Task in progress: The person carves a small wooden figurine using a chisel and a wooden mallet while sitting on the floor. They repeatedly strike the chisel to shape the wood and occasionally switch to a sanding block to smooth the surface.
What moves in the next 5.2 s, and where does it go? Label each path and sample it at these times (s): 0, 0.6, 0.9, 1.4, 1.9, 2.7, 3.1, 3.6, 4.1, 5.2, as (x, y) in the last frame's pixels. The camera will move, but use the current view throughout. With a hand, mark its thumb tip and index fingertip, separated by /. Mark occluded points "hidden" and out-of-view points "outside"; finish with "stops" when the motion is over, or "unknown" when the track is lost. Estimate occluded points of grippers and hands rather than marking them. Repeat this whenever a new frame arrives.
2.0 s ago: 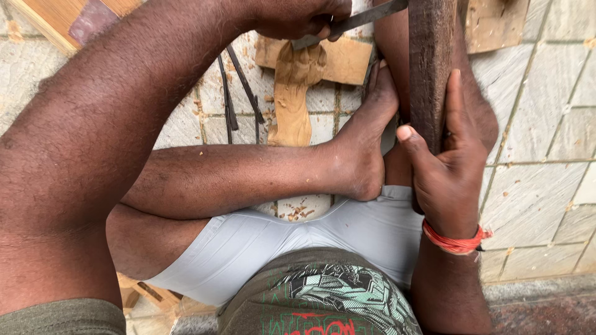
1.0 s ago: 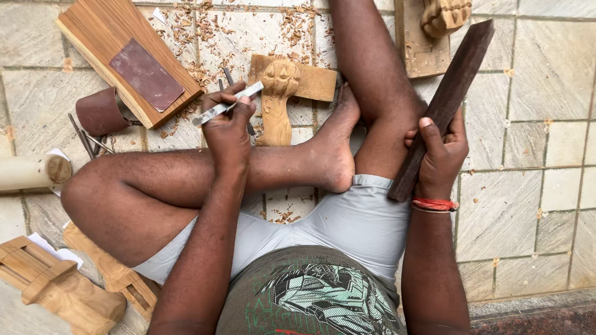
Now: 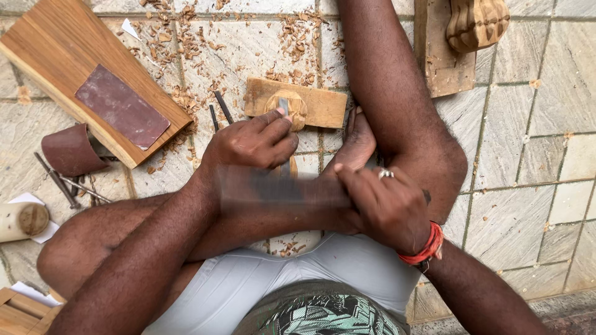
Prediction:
dark wooden mallet bar: (317, 189) (304, 225) (295, 207) (297, 189) (287, 204) (294, 222) (320, 262) (371, 185) (368, 185) (361, 178)
flat steel chisel: (287, 135) (285, 134) (285, 133) (269, 118) (275, 134) (289, 141) (298, 143) (297, 140) (297, 139) (293, 126)
left hand: (285, 137)/(286, 134) (284, 127)/(285, 132) (282, 127)/(287, 127) (281, 131)/(275, 118) (277, 131)/(279, 129) (295, 137)/(296, 136) (298, 143)/(299, 141) (296, 145)/(300, 139) (299, 145)/(301, 138) (291, 122)/(296, 122)
right hand: (334, 203)/(342, 163) (331, 208)/(336, 175) (325, 208)/(334, 171) (321, 202)/(340, 166) (310, 220)/(327, 176) (311, 216)/(330, 178) (340, 225)/(341, 200) (375, 198)/(389, 158) (387, 170)/(385, 157) (374, 175)/(386, 159)

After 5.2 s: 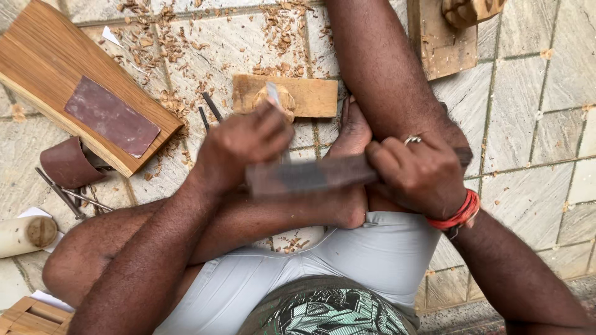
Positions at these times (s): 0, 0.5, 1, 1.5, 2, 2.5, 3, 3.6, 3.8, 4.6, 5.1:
dark wooden mallet bar: (354, 171) (355, 210) (354, 205) (360, 208) (360, 194) (400, 152) (505, 118) (316, 74) (356, 79) (414, 117) hidden
flat steel chisel: (279, 121) (284, 135) (288, 134) (284, 134) (289, 129) (237, 88) (256, 62) (265, 67) (249, 48) (228, 72) (227, 54)
left hand: (278, 117)/(282, 116) (282, 140)/(285, 139) (287, 132)/(290, 132) (284, 133)/(288, 135) (292, 128)/(295, 127) (246, 85)/(244, 82) (271, 68)/(261, 52) (275, 79)/(259, 60) (253, 50)/(242, 23) (247, 72)/(239, 65) (247, 62)/(237, 54)
right hand: (367, 168)/(380, 150) (365, 203)/(374, 168) (371, 171)/(375, 162) (372, 205)/(378, 171) (365, 198)/(378, 157) (402, 167)/(433, 147) (436, 185)/(492, 148) (337, 143)/(361, 62) (358, 143)/(397, 55) (398, 163)/(429, 107) unknown

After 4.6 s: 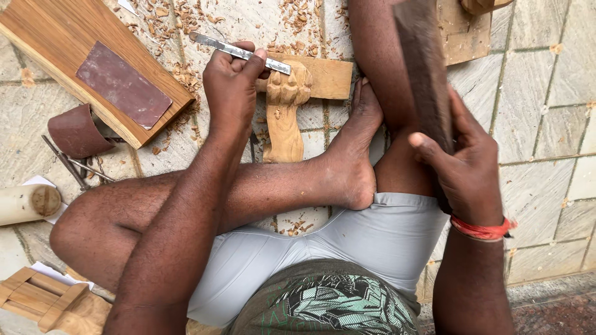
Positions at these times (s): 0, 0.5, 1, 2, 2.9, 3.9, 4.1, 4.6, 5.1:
dark wooden mallet bar: (426, 93) hidden hidden (484, 153) (451, 129) (486, 184) (449, 192) (488, 265) (488, 265)
flat steel chisel: (240, 53) (236, 32) (245, 37) (254, 83) (321, 83) (286, 194) (279, 214) (389, 311) (453, 223)
left hand: (259, 53)/(251, 46) (260, 43)/(250, 35) (268, 44)/(256, 35) (266, 70)/(264, 69) (300, 71)/(295, 62) (286, 139)/(287, 131) (284, 167)/(283, 160) (384, 254)/(387, 253) (337, 228)/(332, 206)

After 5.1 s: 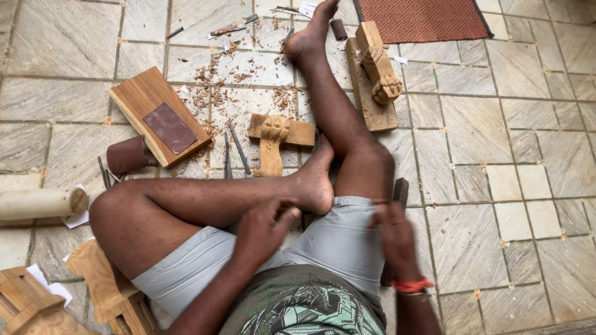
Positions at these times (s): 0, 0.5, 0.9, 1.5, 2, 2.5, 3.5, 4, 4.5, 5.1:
flat steel chisel: (390, 226) (429, 229) (420, 234) (424, 233) stops
carved wooden lion-paw leg: (271, 146) (270, 142) (269, 134) (257, 71) (286, 100) (270, 116) (254, 142) (268, 144) (277, 137) (275, 143)
left hand: (297, 214)/(294, 201) (291, 166)/(253, 149) (287, 143)/(268, 112) (267, 96)/(273, 90) (283, 114)/(321, 99) (239, 122)/(280, 112) (263, 168)/(262, 177) (284, 155)/(267, 121) (293, 153)/(257, 133) (215, 147)/(213, 148)
right hand: (381, 207)/(371, 206) (427, 246)/(431, 244) (417, 244)/(428, 242) (400, 200)/(395, 192) (305, 168)/(298, 136) (292, 187)/(279, 161) (289, 186)/(296, 153) (314, 131)/(310, 92) (324, 101)/(334, 78) (407, 203)/(423, 197)

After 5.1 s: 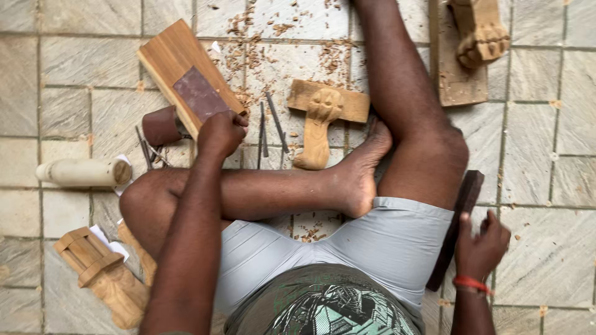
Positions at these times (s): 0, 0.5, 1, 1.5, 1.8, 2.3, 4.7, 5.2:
dark wooden mallet bar: (454, 230) (454, 230) (454, 230) (454, 230) (454, 230) (454, 230) hidden (257, 104)
flat steel chisel: (478, 253) (478, 253) (478, 253) (494, 245) (421, 204) (270, 120) hidden hidden
narrow tapered steel chisel: (277, 123) (277, 123) (274, 133) (264, 129) (260, 134) stops
left hand: (246, 129)/(244, 129) (286, 138)/(270, 144) (297, 116)/(282, 120) (273, 131)/(274, 131) (346, 230)/(364, 204) (286, 118)/(281, 122) (301, 113)/(293, 110) (301, 115)/(291, 109)
right hand: (464, 217)/(487, 212) (442, 235)/(460, 224) (494, 258)/(506, 258) (491, 243)/(487, 246) (389, 234)/(379, 236) (464, 218)/(469, 209) unknown

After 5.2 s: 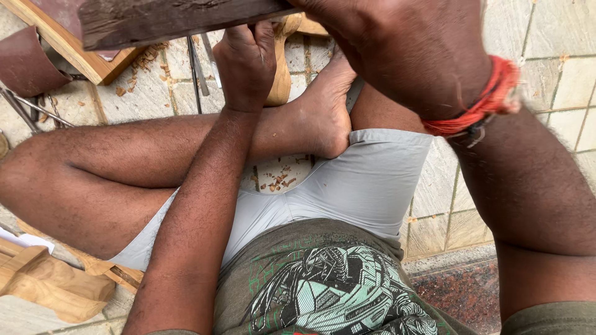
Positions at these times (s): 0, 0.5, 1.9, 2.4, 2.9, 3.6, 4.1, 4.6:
dark wooden mallet bar: (214, 14) hidden (466, 71) (452, 55) (430, 57) (441, 64) (427, 67) (440, 73)
left hand: (264, 23)/(248, 14) (269, 28)/(248, 10) (275, 6)/(272, 14) (362, 59)/(360, 49) (363, 51)/(361, 42) (369, 45)/(374, 45) (384, 26)/(414, 69) (378, 37)/(395, 68)

